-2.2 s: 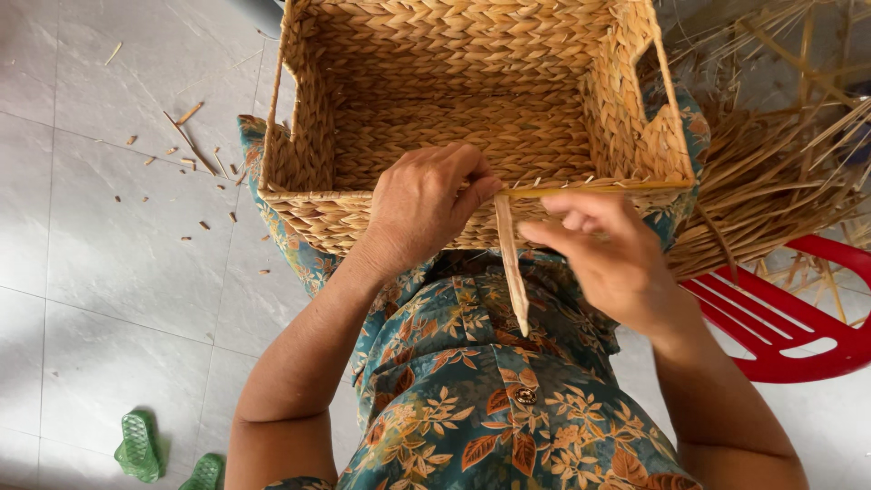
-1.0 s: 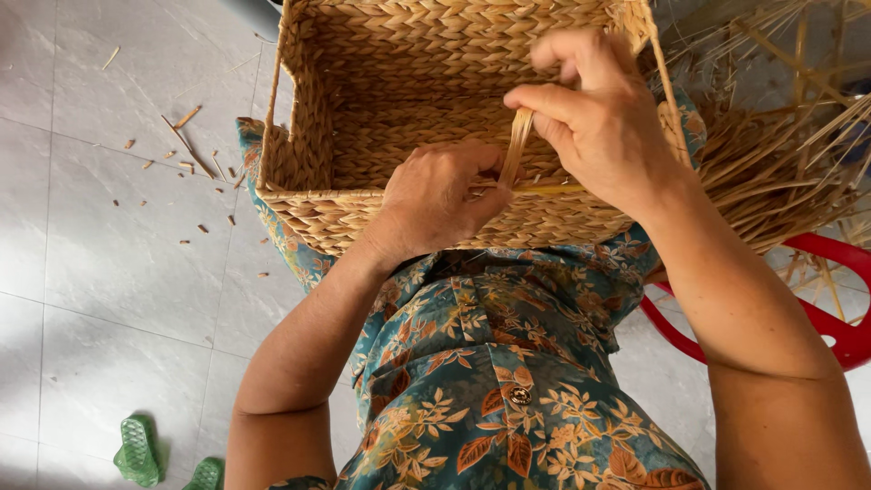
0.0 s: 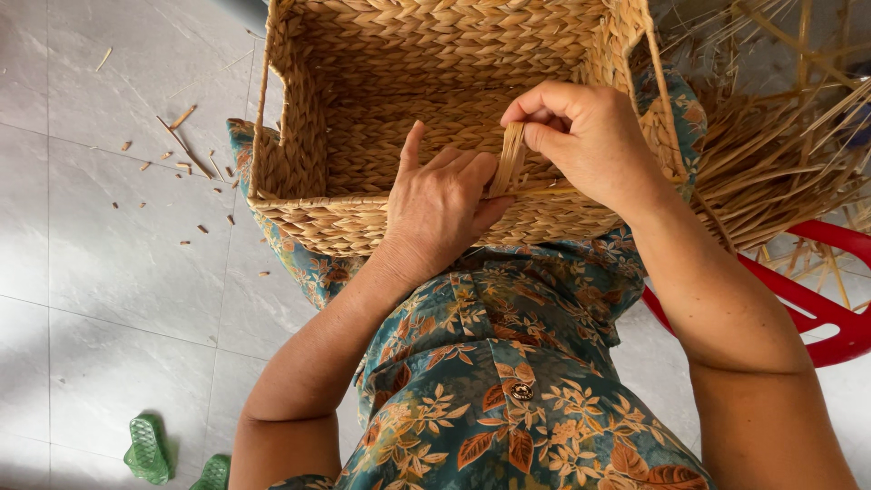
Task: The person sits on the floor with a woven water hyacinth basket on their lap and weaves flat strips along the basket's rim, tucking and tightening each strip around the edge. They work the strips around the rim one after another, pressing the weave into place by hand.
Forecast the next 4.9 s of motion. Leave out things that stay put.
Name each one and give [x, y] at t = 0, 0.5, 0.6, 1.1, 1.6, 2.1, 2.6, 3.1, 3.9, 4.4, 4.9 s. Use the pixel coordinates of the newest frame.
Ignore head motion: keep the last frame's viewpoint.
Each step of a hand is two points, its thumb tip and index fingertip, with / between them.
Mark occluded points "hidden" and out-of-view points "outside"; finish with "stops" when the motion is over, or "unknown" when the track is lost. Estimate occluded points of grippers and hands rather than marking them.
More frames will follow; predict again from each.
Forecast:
flat water hyacinth strip: [510, 155] [508, 172] [511, 178] [506, 167] [531, 235] [514, 117] [514, 154] [509, 164] [512, 178] [513, 197] [532, 203]
left hand: [509, 203]/[483, 182] [504, 205]/[489, 174] [501, 208]/[490, 173] [495, 176]/[480, 178] [503, 200]/[500, 185] [517, 181]/[501, 169] [510, 195]/[499, 172] [505, 195]/[487, 162] [508, 186]/[490, 178] [513, 176]/[490, 174] [519, 204]/[518, 181]
right hand: [522, 128]/[509, 118] [514, 158]/[502, 144] [520, 165]/[507, 145] [516, 216]/[518, 209] [552, 291]/[560, 285] [526, 87]/[505, 77] [527, 135]/[519, 127] [514, 153]/[512, 143] [529, 174]/[527, 165] [517, 226]/[522, 222] [560, 206]/[564, 206]

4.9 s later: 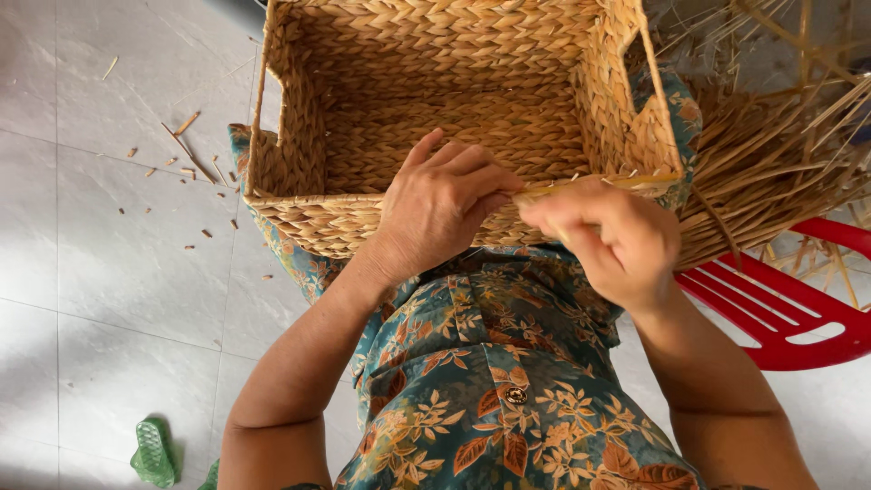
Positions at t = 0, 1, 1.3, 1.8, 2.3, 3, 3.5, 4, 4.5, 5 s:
flat water hyacinth strip: [528, 203] [521, 169] [515, 177] [521, 178] [549, 201] [524, 141] [525, 168] [523, 178] [531, 188] [546, 196]
left hand: [516, 204]/[515, 181] [517, 205]/[500, 177] [515, 203]/[496, 177] [508, 177]/[498, 178] [511, 193]/[506, 182] [525, 181]/[514, 174] [525, 193]/[512, 166] [522, 195]/[507, 176] [528, 173]/[511, 175] [522, 199]/[525, 179]
right hand: [556, 205]/[560, 205] [534, 159]/[534, 145] [531, 174]/[533, 158] [538, 203]/[542, 181] [570, 214]/[584, 216] [540, 117]/[541, 106] [539, 156]/[529, 141] [530, 171]/[529, 159] [533, 202]/[538, 186] [553, 201]/[567, 201]

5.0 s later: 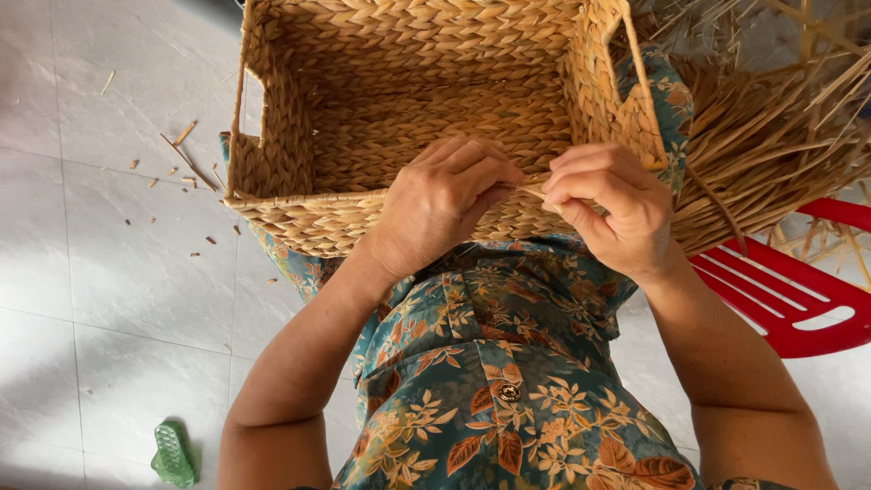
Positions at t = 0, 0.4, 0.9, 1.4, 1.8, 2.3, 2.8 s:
flat water hyacinth strip: [533, 192] [525, 152] [521, 160] [522, 173] [523, 179] [533, 177] [539, 190]
left hand: [509, 195]/[511, 176] [523, 170]/[502, 167] [525, 182]/[510, 165] [524, 188]/[509, 172] [524, 192]/[513, 173] [523, 169]/[516, 169] [523, 184]/[515, 170]
right hand: [542, 196]/[555, 195] [530, 129]/[536, 120] [536, 152]/[530, 135] [541, 165]/[536, 149] [541, 177]/[540, 160] [543, 200]/[547, 178] [540, 202]/[551, 195]

